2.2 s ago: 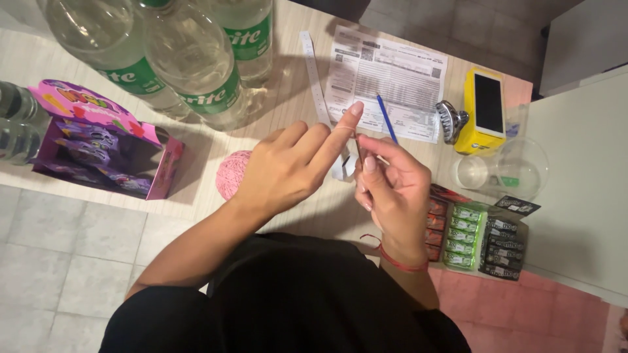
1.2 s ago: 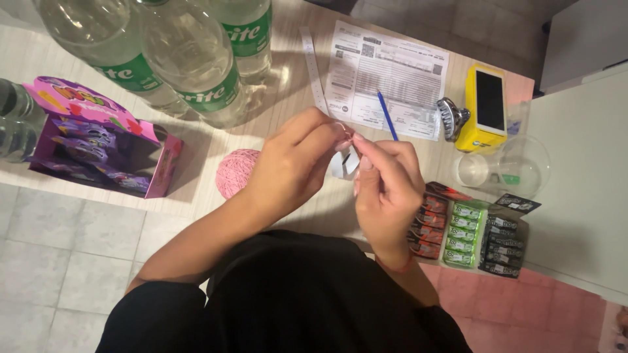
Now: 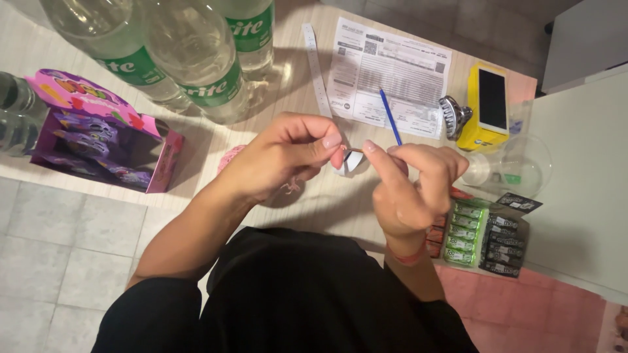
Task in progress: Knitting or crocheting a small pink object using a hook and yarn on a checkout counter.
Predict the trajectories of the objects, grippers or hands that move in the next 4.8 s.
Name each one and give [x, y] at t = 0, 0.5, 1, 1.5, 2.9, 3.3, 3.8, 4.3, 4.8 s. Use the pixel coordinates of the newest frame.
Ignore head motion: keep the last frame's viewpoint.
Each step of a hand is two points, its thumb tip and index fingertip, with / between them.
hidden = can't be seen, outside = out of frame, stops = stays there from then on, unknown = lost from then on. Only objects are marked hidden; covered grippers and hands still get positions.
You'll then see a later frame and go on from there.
thin metal crochet hook: [361, 151] [358, 158] [355, 155] [356, 149] [352, 139] stops
pink yarn strand with small crocheted piece: [341, 148] [346, 144] [345, 137] [349, 128] [342, 118] [345, 115] [339, 113] [341, 115] [343, 119]
left hand: [340, 135]/[336, 161] [344, 148]/[344, 169] [338, 139]/[342, 148] [330, 129]/[344, 124] [326, 118]/[340, 112] [326, 117]/[340, 103] [323, 114]/[337, 107] [320, 119]/[342, 102] [344, 124]/[349, 116]
right hand: [398, 148]/[361, 146] [366, 153]/[352, 139] [361, 158]/[351, 138] [364, 153]/[355, 133] [360, 146]/[350, 128] [361, 140]/[353, 123] stops

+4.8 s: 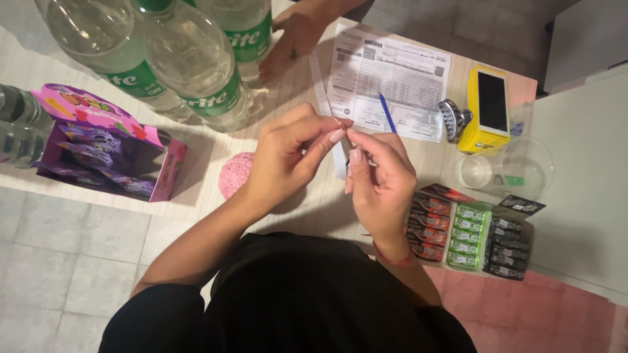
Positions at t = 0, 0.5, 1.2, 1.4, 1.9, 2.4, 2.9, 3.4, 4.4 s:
thin metal crochet hook: [351, 143] [355, 141] [354, 143] [352, 145] [349, 156] [350, 162] [350, 156] [350, 149] [350, 147]
pink yarn strand with small crocheted piece: [342, 126] [343, 132] [338, 139] [336, 142] [333, 153] [339, 151] [339, 139] stops
left hand: [343, 131]/[349, 124] [342, 134]/[344, 137] [337, 138]/[339, 152] [334, 140]/[335, 157] [332, 147]/[327, 169] [339, 156]/[340, 170] [327, 135]/[336, 135] [318, 132]/[334, 120] [337, 142]/[339, 142]
right hand: [360, 149]/[352, 131] [373, 143]/[361, 135] [385, 141]/[354, 138] [386, 143]/[352, 140] [377, 145]/[345, 147] [362, 162]/[345, 149] [360, 157]/[349, 144] [359, 153]/[349, 138] [362, 148]/[352, 136]

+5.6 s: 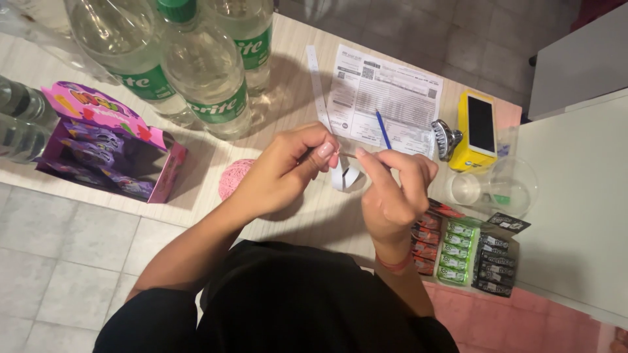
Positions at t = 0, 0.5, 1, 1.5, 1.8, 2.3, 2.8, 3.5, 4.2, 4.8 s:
pink yarn strand with small crocheted piece: [336, 152] [333, 157] [328, 155] [338, 158] [339, 153] [337, 139] [341, 146] [338, 153] [334, 154] [334, 156]
left hand: [334, 144]/[335, 167] [333, 146]/[326, 172] [331, 142]/[327, 167] [338, 154]/[342, 172] [335, 156]/[343, 158] [320, 144]/[335, 134] [332, 158]/[346, 142] [329, 165]/[343, 151] [318, 153]/[339, 157] [324, 155]/[335, 169]
right hand: [380, 154]/[354, 153] [377, 152]/[350, 152] [383, 155]/[345, 154] [364, 159]/[342, 153] [359, 163]/[346, 153] [360, 160]/[347, 145] [354, 163]/[348, 149] [382, 152]/[359, 151] [390, 153]/[356, 151] [386, 156]/[352, 153]

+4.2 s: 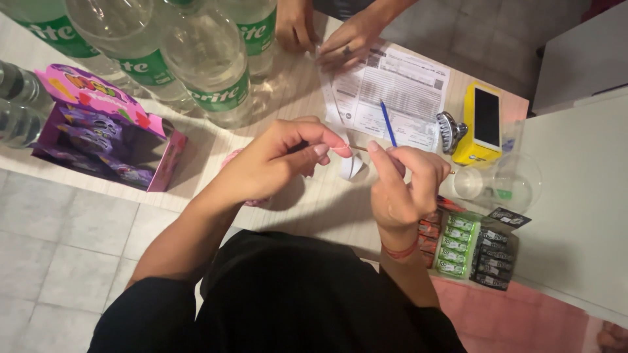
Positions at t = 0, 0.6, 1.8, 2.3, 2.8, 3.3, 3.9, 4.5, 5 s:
thin metal crochet hook: [365, 149] [362, 153] [367, 155] [366, 156] [364, 159] [365, 163] [366, 157] [363, 160] [356, 160]
pink yarn strand with small crocheted piece: [342, 148] [342, 150] [353, 152] [350, 153] [348, 159] [350, 166] [353, 155] stops
left hand: [326, 147]/[347, 150] [332, 148]/[343, 163] [352, 161]/[353, 162] [347, 159]/[350, 166] [347, 159]/[347, 168] [346, 169]/[349, 175] [351, 164]/[352, 167] [351, 162]/[351, 169] [349, 164]/[354, 162]
right hand: [401, 148]/[365, 145] [397, 152]/[361, 147] [405, 156]/[371, 149] [406, 159]/[369, 153] [401, 152]/[365, 157] [398, 145]/[367, 156] [390, 148]/[371, 150] [385, 152]/[367, 153] [370, 161]/[353, 153]

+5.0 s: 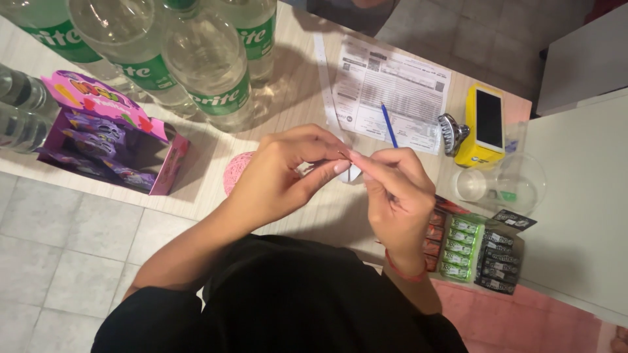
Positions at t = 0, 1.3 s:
pink yarn strand with small crocheted piece: [347, 157] [341, 142]
left hand: [345, 164]/[350, 162] [336, 151]/[346, 144]

